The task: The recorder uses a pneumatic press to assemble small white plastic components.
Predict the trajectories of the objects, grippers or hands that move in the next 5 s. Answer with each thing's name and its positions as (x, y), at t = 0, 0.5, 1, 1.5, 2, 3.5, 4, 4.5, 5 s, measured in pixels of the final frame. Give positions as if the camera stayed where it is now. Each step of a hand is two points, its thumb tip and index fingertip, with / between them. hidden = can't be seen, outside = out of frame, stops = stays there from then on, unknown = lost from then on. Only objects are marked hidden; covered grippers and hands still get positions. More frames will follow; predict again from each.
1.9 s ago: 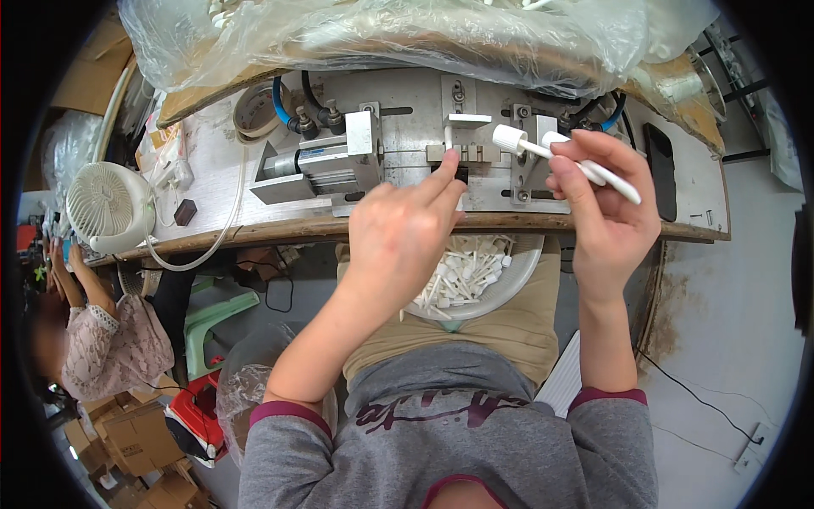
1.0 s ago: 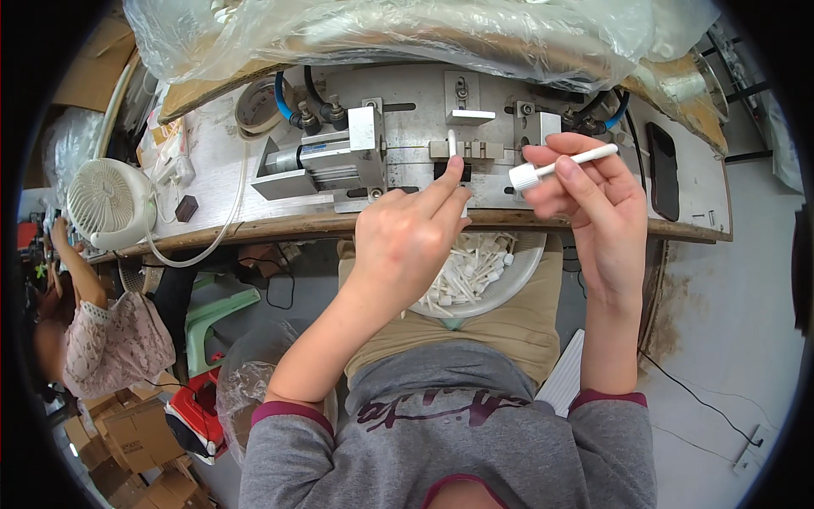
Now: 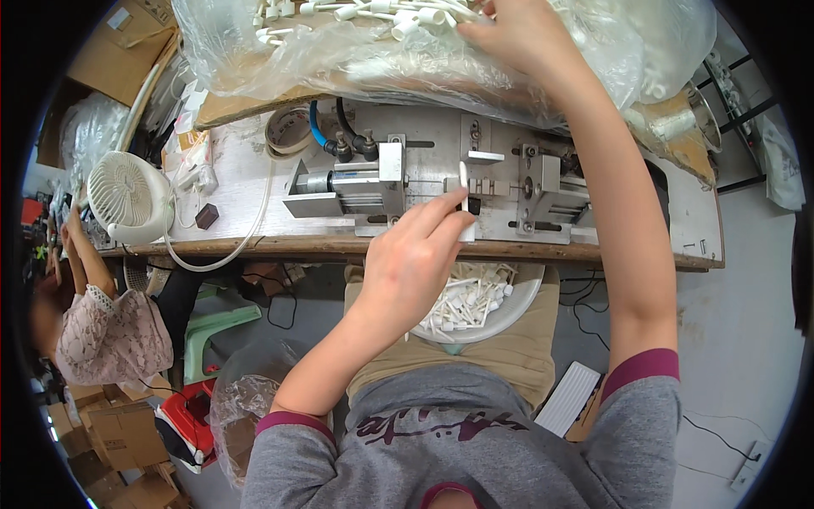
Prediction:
white plastic stem with cap: (466, 200) (466, 185) (449, 238) hidden hidden hidden hidden hidden hidden
white plastic stem with cap: hidden hidden (488, 208) (462, 209) (465, 183) hidden hidden hidden hidden
white plastic stem with cap: hidden hidden hidden hidden (431, 70) (453, 225) hidden hidden hidden
white plastic stem with cap: hidden hidden hidden hidden hidden (521, 173) (464, 184) (464, 212) hidden
white plastic stem with cap: hidden hidden hidden hidden hidden hidden hidden (451, 153) (459, 184)
left hand: (454, 244)/(464, 220) (457, 243)/(465, 219) (417, 38)/(395, 27) (455, 29)/(417, 13) (448, 101)/(435, 61) (382, 31)/(375, 3) (412, 35)/(405, 27) (448, 168)/(470, 133) (457, 242)/(459, 221)
right hand: (472, 17)/(480, 1) (520, 66)/(516, 43) (488, 249)/(492, 227) (472, 255)/(469, 236) (464, 242)/(468, 224) (510, 194)/(515, 165) (478, 242)/(478, 235) (481, 140)/(491, 118) (446, 28)/(453, 20)

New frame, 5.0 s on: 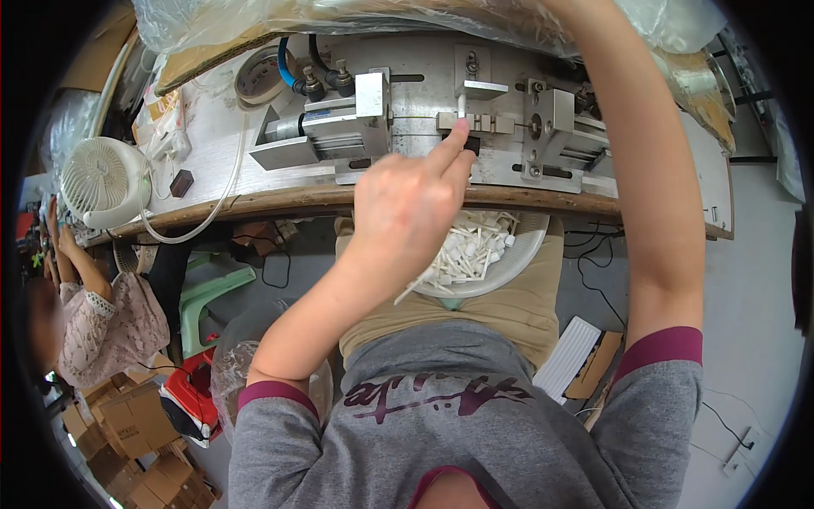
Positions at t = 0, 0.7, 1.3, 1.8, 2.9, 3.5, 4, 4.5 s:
white plastic stem with cap: (462, 120) (464, 166) hidden hidden hidden hidden hidden hidden
white plastic stem with cap: hidden (469, 44) (470, 118) (463, 123) hidden hidden hidden hidden
white plastic stem with cap: hidden hidden hidden hidden hidden outside outside (492, 137)
left hand: (459, 186)/(462, 162) (471, 114)/(481, 52) (464, 185)/(472, 160) (468, 186)/(473, 145) outside (468, 195)/(479, 154) (469, 186)/(474, 162) (487, 184)/(480, 135)
right hand: outside (480, 51)/(458, 52) outside outside (463, 169)/(480, 144) outside outside (501, 196)/(489, 165)

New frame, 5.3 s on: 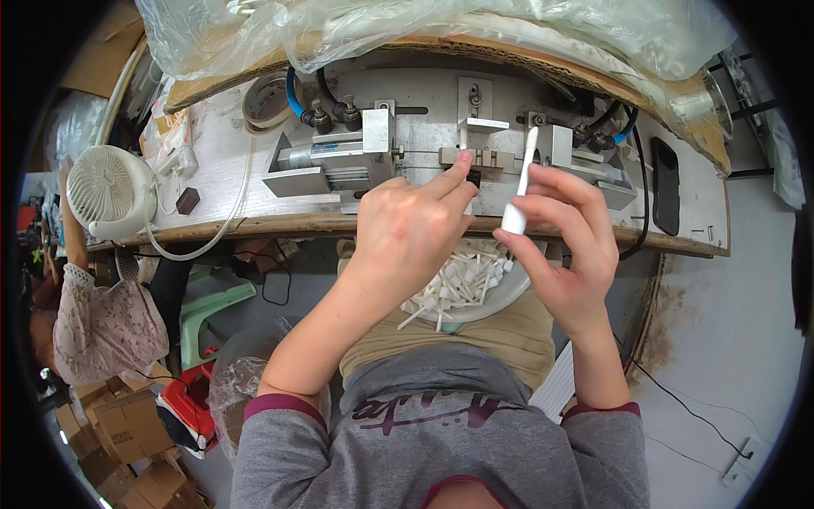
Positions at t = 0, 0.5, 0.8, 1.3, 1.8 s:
white plastic stem with cap: (523, 182) (464, 176) (461, 161) (448, 223) hidden
round basin of white plastic parts: (458, 280) (458, 280) (458, 280) (458, 280) (439, 281)
left hand: (463, 220)/(466, 192) (451, 320)/(458, 296) (466, 308)/(464, 278) (346, 250)/(333, 240) (370, 243)/(358, 230)
right hand: (502, 232)/(520, 205) (462, 230)/(465, 205) (463, 218)/(466, 198) (449, 314)/(421, 300) (444, 273)/(420, 237)

